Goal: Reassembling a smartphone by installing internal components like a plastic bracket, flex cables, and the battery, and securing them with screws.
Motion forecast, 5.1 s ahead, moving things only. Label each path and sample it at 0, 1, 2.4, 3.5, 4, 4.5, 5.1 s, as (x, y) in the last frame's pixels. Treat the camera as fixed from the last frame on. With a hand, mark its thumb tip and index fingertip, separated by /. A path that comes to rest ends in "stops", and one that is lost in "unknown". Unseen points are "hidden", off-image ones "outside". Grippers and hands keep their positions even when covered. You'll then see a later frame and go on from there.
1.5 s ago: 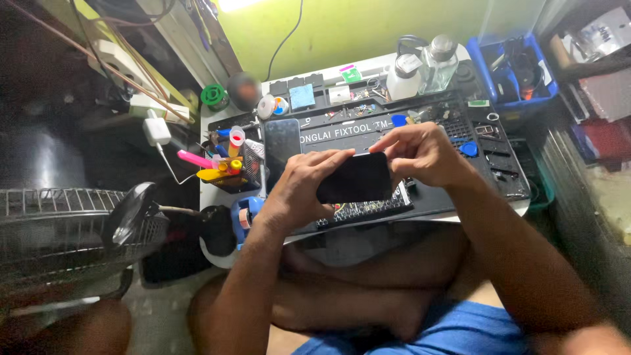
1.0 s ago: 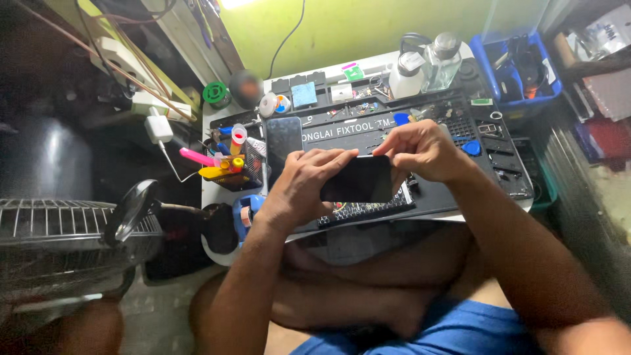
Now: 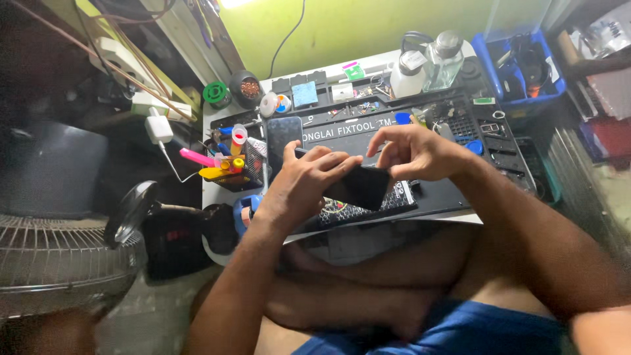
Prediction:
smartphone body with yellow-edged battery: (350, 183) (329, 160) (320, 158) (291, 204) (304, 192) (366, 179) (371, 185)
dark phone back cover: hidden (328, 163) (326, 154) (300, 146) (284, 141) (286, 160) (286, 160)
left hand: (315, 194)/(355, 160) (351, 165)/(286, 145) (363, 183)/(279, 127) (301, 217)/(291, 188) (300, 196)/(295, 181) (373, 218)/(361, 158) (365, 215)/(364, 173)
right hand: (395, 171)/(370, 154) (371, 194)/(363, 182) (366, 191)/(341, 152) (318, 165)/(319, 150) (332, 171)/(316, 159) (394, 172)/(403, 146) (425, 161)/(437, 147)

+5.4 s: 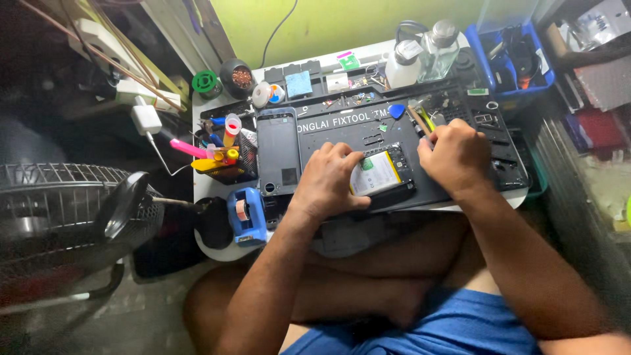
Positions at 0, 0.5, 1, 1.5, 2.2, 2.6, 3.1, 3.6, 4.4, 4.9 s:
black precision screwdriver: hidden (432, 141) (406, 153) (405, 140) (410, 125) (416, 121) (427, 125) (426, 143) (422, 156) (416, 172)
left hand: (371, 207)/(360, 165) (365, 204)/(360, 163) (380, 146)/(367, 116) (367, 135)/(370, 132) (377, 141)/(377, 138) (369, 126)/(369, 121) (370, 125)/(370, 114) (358, 124)/(365, 114) (369, 171)/(364, 162) (380, 173)/(375, 150)
right hand: (426, 144)/(432, 144) (433, 151)/(435, 141) (412, 159)/(411, 153) (410, 142)/(403, 135) (416, 125)/(410, 125) (429, 119)/(423, 120) (439, 124)/(435, 124) (439, 149)/(429, 146) (421, 164)/(424, 161) (385, 121)/(381, 116)

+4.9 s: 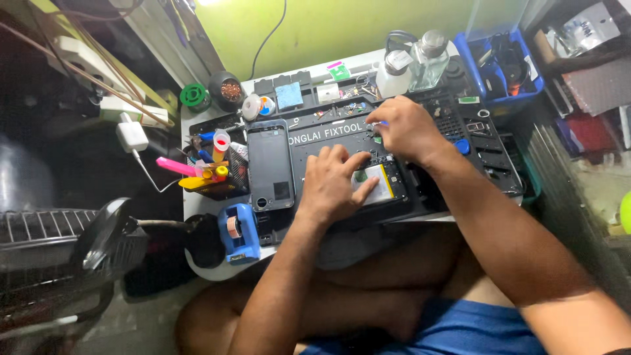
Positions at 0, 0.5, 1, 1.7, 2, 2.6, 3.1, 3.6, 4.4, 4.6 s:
left hand: (374, 182)/(368, 158) (366, 185)/(358, 165) (358, 195)/(352, 179) stops
right hand: (377, 129)/(373, 124) (377, 136)/(367, 134) (370, 135)/(361, 126) (372, 134)/(365, 127) (356, 142)/(351, 133) (363, 134)/(352, 136) (368, 130)/(363, 116) (324, 113)/(326, 102) (377, 137)/(369, 129) (375, 137)/(369, 128)

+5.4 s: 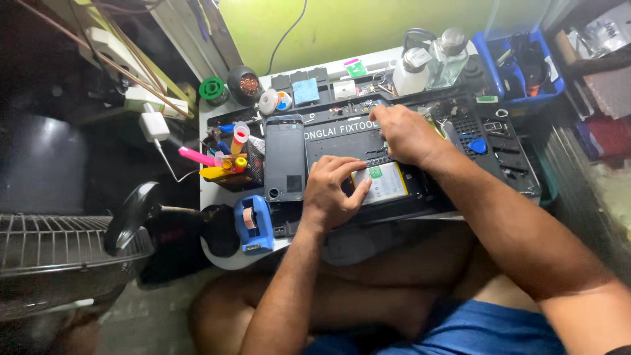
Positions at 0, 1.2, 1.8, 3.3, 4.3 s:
right hand: (384, 135)/(379, 122) (389, 141)/(387, 134) (396, 135)/(388, 131) (395, 138)/(395, 131) (389, 135)/(388, 128)

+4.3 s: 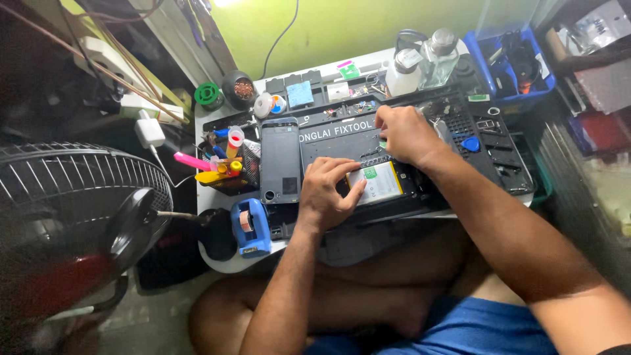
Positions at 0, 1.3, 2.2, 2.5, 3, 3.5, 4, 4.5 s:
black precision screwdriver: (417, 179) (417, 179) (417, 179) (417, 179) (418, 175) (418, 171) (419, 167) (436, 163)
left hand: (363, 191)/(360, 176) (363, 190)/(360, 175) (365, 190)/(360, 176) (365, 194)/(361, 180) (367, 190)/(362, 177) (367, 189)/(362, 176) (381, 215)/(365, 170) (374, 220)/(357, 175)
right hand: (382, 134)/(382, 128) (375, 136)/(373, 130) (352, 110)/(348, 107) (385, 132)/(382, 126) (386, 138)/(377, 131) (344, 122)/(341, 123) (420, 180)/(422, 169) (432, 170)/(429, 155)

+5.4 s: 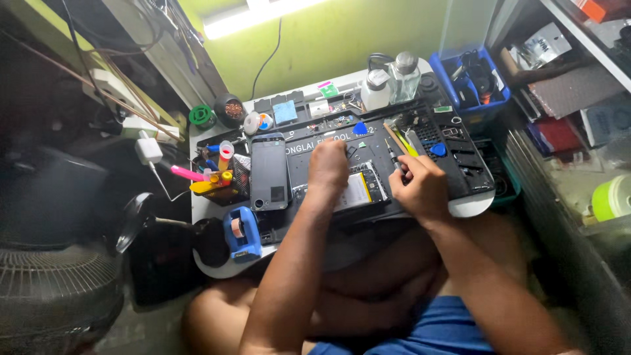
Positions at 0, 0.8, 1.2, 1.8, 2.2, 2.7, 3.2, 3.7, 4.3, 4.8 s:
black precision screwdriver: (400, 169) (399, 167) (400, 149) (388, 128) (402, 125) (373, 131) (334, 146) (331, 151) (322, 158) (324, 161)
left hand: (338, 152)/(342, 155) (353, 152)/(354, 156) (333, 190)/(332, 175) (351, 225)/(338, 189) (365, 219)/(353, 177) (352, 220)/(334, 178) (348, 222)/(325, 173) (348, 222)/(332, 191) (330, 188)/(330, 189) (330, 184)/(329, 184)
right hand: (397, 174)/(397, 163) (392, 178)/(395, 165) (396, 152)/(395, 143) (392, 124)/(391, 126) (421, 115)/(410, 122) (365, 135)/(371, 126) (322, 156)/(328, 149) (327, 166)/(325, 149) (323, 171)/(319, 162) (330, 172)/(323, 161)

